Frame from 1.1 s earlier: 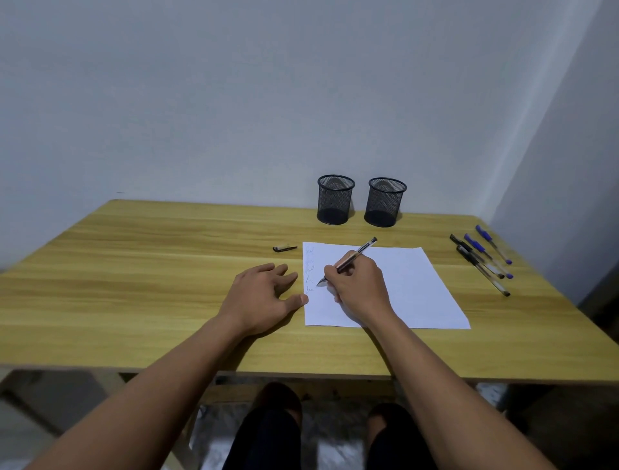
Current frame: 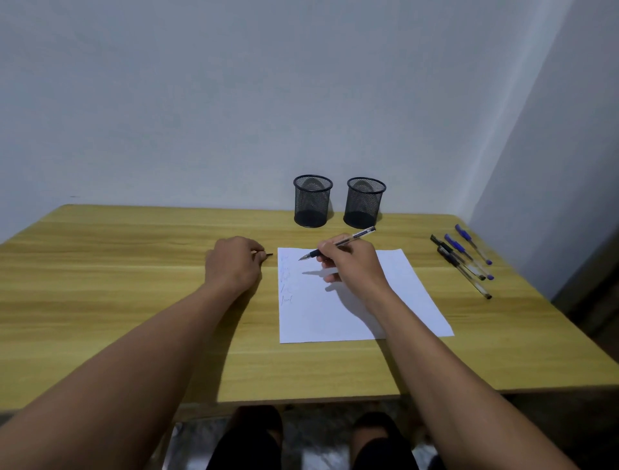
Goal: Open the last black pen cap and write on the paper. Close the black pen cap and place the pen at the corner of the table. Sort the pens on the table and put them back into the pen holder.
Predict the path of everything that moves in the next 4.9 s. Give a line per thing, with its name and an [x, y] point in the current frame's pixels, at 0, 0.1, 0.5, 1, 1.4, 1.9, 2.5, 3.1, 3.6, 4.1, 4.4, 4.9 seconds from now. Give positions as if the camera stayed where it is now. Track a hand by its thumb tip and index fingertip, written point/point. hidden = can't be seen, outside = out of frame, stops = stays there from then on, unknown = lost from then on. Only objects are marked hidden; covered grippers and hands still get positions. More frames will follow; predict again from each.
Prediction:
black pen: [338, 244] [340, 243] [352, 223] [365, 216] [354, 221] [378, 238] [446, 270] [453, 277] hidden hidden hidden hidden
black pen cap: [265, 255] [265, 255] [298, 234] [325, 221] [320, 224] [354, 228] [433, 254] [438, 258] hidden hidden hidden hidden
bunch of black pens: [460, 265] [460, 265] [460, 265] [460, 265] [460, 265] [460, 265] [460, 265] [460, 265] [460, 265] [458, 271] [441, 260] [434, 253]
pair of blue pens: [471, 251] [471, 251] [471, 251] [471, 251] [471, 251] [471, 251] [471, 251] [471, 251] [471, 251] [480, 252] [480, 251] [494, 257]
left hand: [261, 250]/[261, 248] [260, 250]/[262, 249] [294, 236]/[292, 229] [323, 222]/[320, 216] [317, 225]/[317, 223] [350, 226]/[351, 224] [427, 276]/[410, 248] [431, 282]/[411, 263] [472, 265]/[464, 256] [465, 252]/[452, 249] [460, 249]/[441, 235] [460, 250]/[436, 226]
right hand: [323, 244]/[319, 253] [325, 244]/[323, 248] [335, 222]/[335, 224] [339, 214]/[341, 215] [351, 219]/[351, 217] [389, 241]/[384, 243] [461, 274]/[455, 281] [481, 265]/[473, 267] [483, 243]/[484, 231] [477, 253]/[476, 256] [482, 249]/[479, 251] [487, 260]/[485, 254]

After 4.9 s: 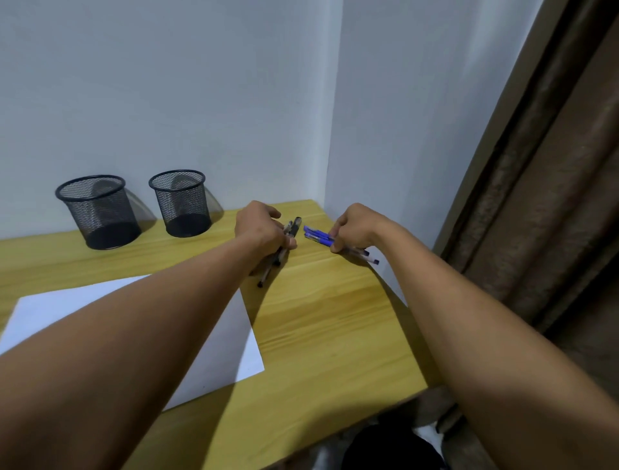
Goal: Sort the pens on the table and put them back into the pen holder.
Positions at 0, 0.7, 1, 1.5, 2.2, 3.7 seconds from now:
bunch of black pens: [279, 252] [289, 241] [292, 238] [295, 235] [278, 193] [93, 196]
pair of blue pens: [339, 245] [336, 257] [334, 258] [329, 260] [325, 234] [164, 190]
left hand: [301, 244]/[278, 218] [302, 243]/[300, 227] [304, 244]/[305, 227] [305, 242]/[306, 225] [291, 195]/[290, 183] [88, 153]/[60, 137]
right hand: [333, 249]/[333, 243] [338, 262]/[328, 254] [334, 264]/[325, 255] [327, 264]/[321, 257] [330, 237]/[322, 239] [167, 147]/[188, 127]

